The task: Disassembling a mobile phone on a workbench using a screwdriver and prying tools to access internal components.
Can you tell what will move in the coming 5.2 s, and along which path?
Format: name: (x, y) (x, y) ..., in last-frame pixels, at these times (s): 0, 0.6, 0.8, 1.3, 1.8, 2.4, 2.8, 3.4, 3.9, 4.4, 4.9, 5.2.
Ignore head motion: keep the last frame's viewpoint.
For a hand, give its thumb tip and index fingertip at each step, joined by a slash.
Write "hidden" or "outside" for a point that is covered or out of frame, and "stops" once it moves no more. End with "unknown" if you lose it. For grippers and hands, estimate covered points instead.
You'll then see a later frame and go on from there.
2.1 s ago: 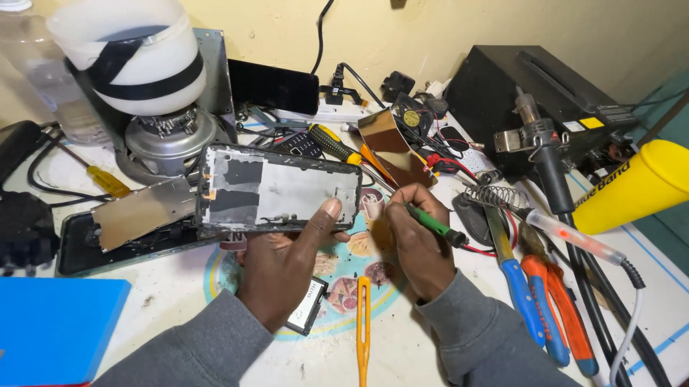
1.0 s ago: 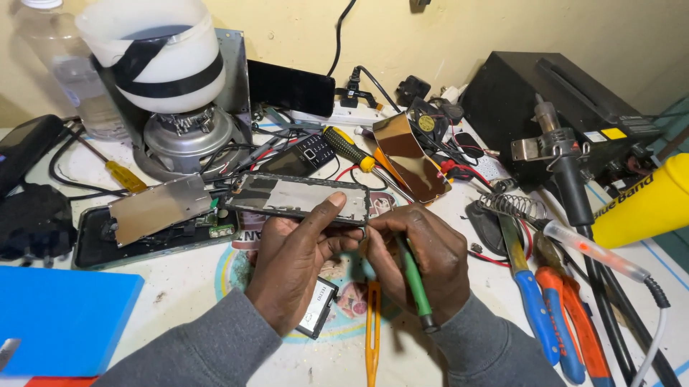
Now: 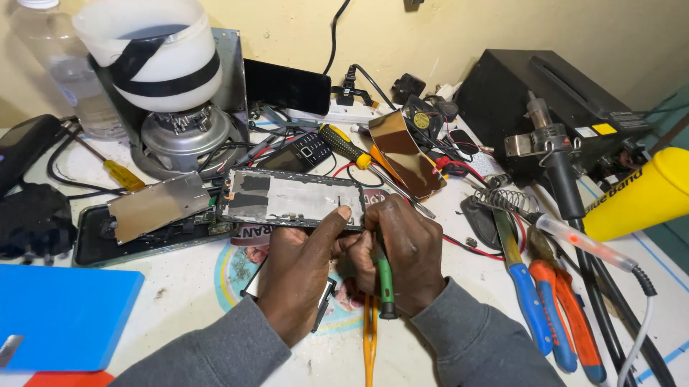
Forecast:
black phone frame with silver plate: (292, 200) (284, 188) (285, 188) (292, 186) (301, 189) (305, 186) (312, 192) (306, 182) (310, 185) (319, 187) (320, 221) (321, 222)
green-handled screwdriver: (384, 274) (380, 267) (380, 273) (374, 290) (372, 291) (446, 241) (428, 224) (420, 238) (408, 247) (411, 258) (389, 238) (380, 236)
left hand: (347, 207)/(345, 256) (335, 206)/(332, 231) (338, 206)/(339, 224) (339, 211)/(337, 227) (342, 215)/(341, 238) (347, 221)/(346, 238) (354, 216)/(320, 226) (338, 207)/(259, 168) (306, 185)/(311, 156) (312, 183)/(335, 158) (306, 205)/(314, 182) (248, 135)/(255, 129)
right hand: (369, 233)/(373, 231) (351, 225)/(352, 224) (347, 226)/(355, 229) (337, 245)/(348, 238) (348, 248)/(353, 243) (411, 216)/(420, 218) (387, 201)/(381, 195) (366, 220)/(368, 222) (352, 233)/(361, 239) (345, 241)/(356, 253) (397, 231)/(379, 208) (392, 219)/(381, 208)

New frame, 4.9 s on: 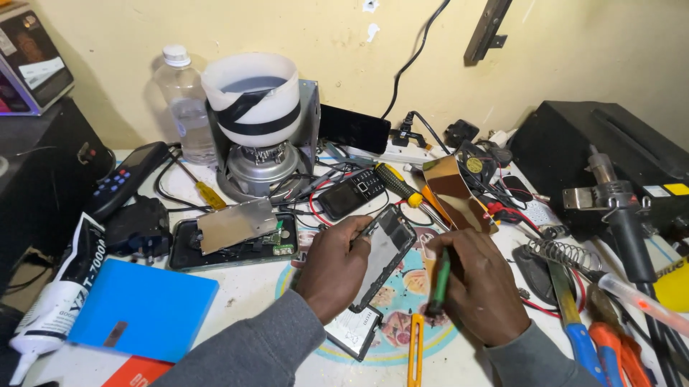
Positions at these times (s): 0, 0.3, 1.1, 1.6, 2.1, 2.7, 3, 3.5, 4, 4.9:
black phone frame with silver plate: (382, 255) (396, 259) (396, 259) (396, 259) (396, 259) (396, 259) (388, 260) (379, 261) (378, 252) (351, 206)
green-handled screwdriver: (440, 277) (431, 275) (433, 289) (434, 293) (435, 292) (444, 286) hidden hidden hidden hidden
clear plastic bottle with white cap: (188, 108) (188, 108) (159, 79) (320, 111) (377, 179) (364, 230) (410, 263) (458, 258) (453, 279) (476, 315)
left hand: (365, 237)/(372, 217) (324, 172)/(330, 168) (186, 73)/(132, 58) (369, 102)/(305, 52) (380, 141)/(378, 125) (374, 204)/(386, 199) (413, 231)/(421, 227) (363, 257)/(341, 235) (371, 259)/(350, 242) (346, 216)/(350, 194)
right hand: (449, 271)/(432, 247) (445, 259)/(433, 247) (426, 259)/(419, 255) (428, 256)/(420, 254) (425, 255)/(422, 254) (449, 241)/(423, 237) (435, 247)/(405, 224) (479, 234)/(437, 214) (465, 264)/(422, 233) (447, 272)/(422, 277)

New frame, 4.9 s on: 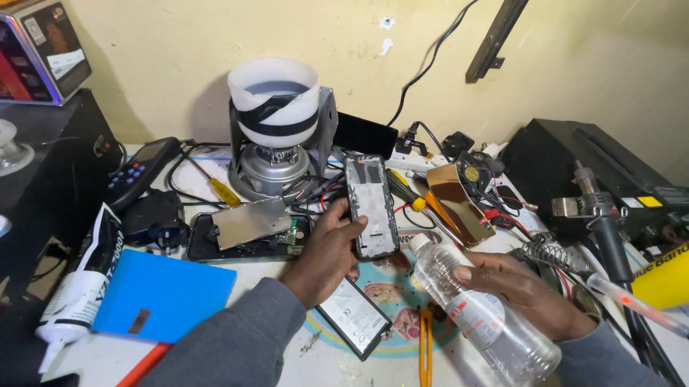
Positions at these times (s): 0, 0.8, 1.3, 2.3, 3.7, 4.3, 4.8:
black phone frame with silver plate: (371, 207) (373, 215) (379, 221) (391, 229) (380, 218) (383, 219) (387, 226)
clear plastic bottle with white cap: (482, 312) (499, 329) (491, 314) (481, 259) (461, 343) (463, 310) (463, 270)
left hand: (364, 216)/(364, 197) (366, 219)/(350, 201) (370, 220)/(356, 202) (367, 230)/(376, 218) (366, 214)/(369, 215) (366, 222)/(381, 211) (368, 224)/(386, 213)
right hand: (459, 271)/(432, 276) (463, 285)/(453, 297) (466, 268)/(446, 280) (461, 213)/(446, 236) (415, 301)/(437, 317) (419, 271)/(432, 289) (432, 232)/(422, 246)

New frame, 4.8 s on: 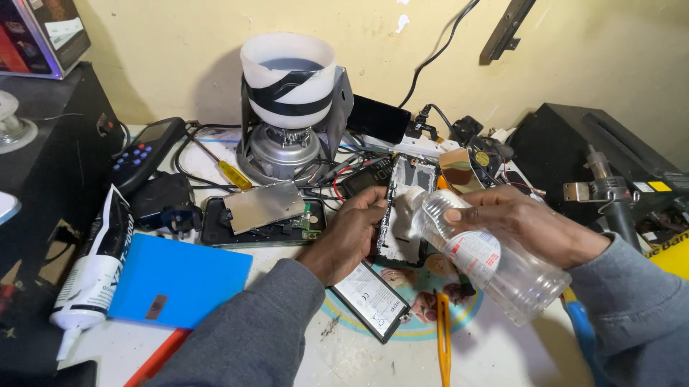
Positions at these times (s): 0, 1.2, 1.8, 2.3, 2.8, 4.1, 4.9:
clear plastic bottle with white cap: (484, 253) (519, 310) (509, 265) (212, 38) (224, 91) stops
orange-handled brush: (444, 340) (444, 340) (444, 340) hidden hidden (456, 360) (461, 218)
left hand: (385, 208)/(403, 197) (386, 203)/(393, 191) (398, 205)/(404, 203) (388, 209)/(397, 199) (365, 202)/(380, 183) (401, 222)/(394, 198) (387, 218)/(390, 206)
right hand: (454, 215)/(441, 230) (473, 269)/(468, 254) (480, 227)/(445, 214) (172, 39)/outside (189, 74)/(210, 0) (453, 339)/(442, 324) (474, 226)/(476, 211)

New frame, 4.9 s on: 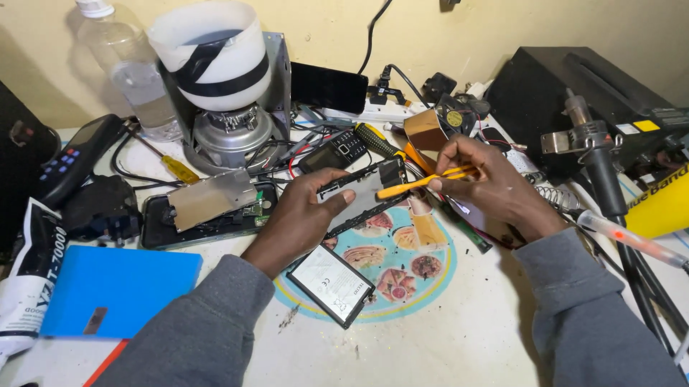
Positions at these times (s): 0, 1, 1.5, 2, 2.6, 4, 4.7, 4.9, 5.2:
black phone frame with silver plate: (361, 195) (368, 191) (362, 194) (354, 174) (340, 183) (333, 184) (340, 183) stops
green-handled screwdriver: (469, 232) (469, 232) (469, 232) (469, 232) (469, 232) (444, 210) (454, 176) (433, 177) (421, 215)
orange-handled brush: (420, 183) (408, 196) (397, 201) (419, 239) (487, 236) stops
left hand: (339, 192)/(345, 178) (341, 187)/(343, 170) (345, 196)/(353, 180) (340, 181)/(343, 169) (344, 173)/(300, 149) (342, 162)/(333, 172) (320, 150)/(360, 161) (316, 152)/(354, 175) (322, 151)/(361, 171)
right hand: (440, 189)/(440, 173) (422, 193)/(432, 183) (417, 199)/(429, 191) (418, 210)/(441, 212) (371, 218)/(358, 202) (445, 220)/(449, 212) (435, 203)/(436, 152) (409, 187)/(390, 185) (377, 214)/(385, 205)

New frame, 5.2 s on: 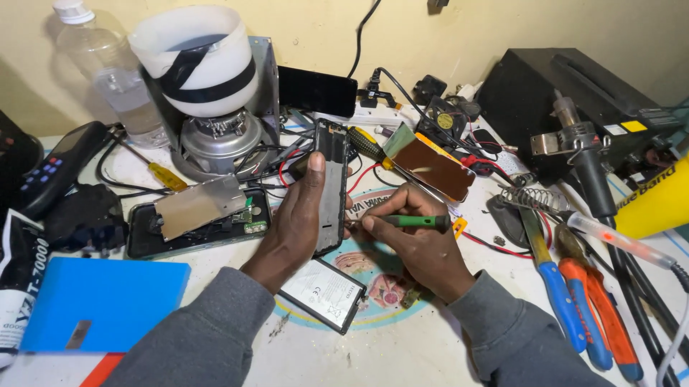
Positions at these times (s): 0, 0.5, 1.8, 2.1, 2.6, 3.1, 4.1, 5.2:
green-handled screwdriver: (407, 220) (400, 245) (401, 251) (401, 249) (405, 241) (407, 243) (401, 253) (403, 244)
left hand: (306, 158)/(348, 177) (308, 159)/(350, 177) (347, 189)/(343, 171) (345, 190)/(344, 172) (335, 188)/(339, 174) (341, 190)/(349, 177) stops
right hand: (364, 220)/(372, 210) (359, 244)/(367, 237) (359, 248)/(367, 241) (363, 244)/(371, 238) (369, 239)/(375, 234) (371, 235)/(375, 230) (358, 244)/(365, 249) (364, 230)/(373, 238)

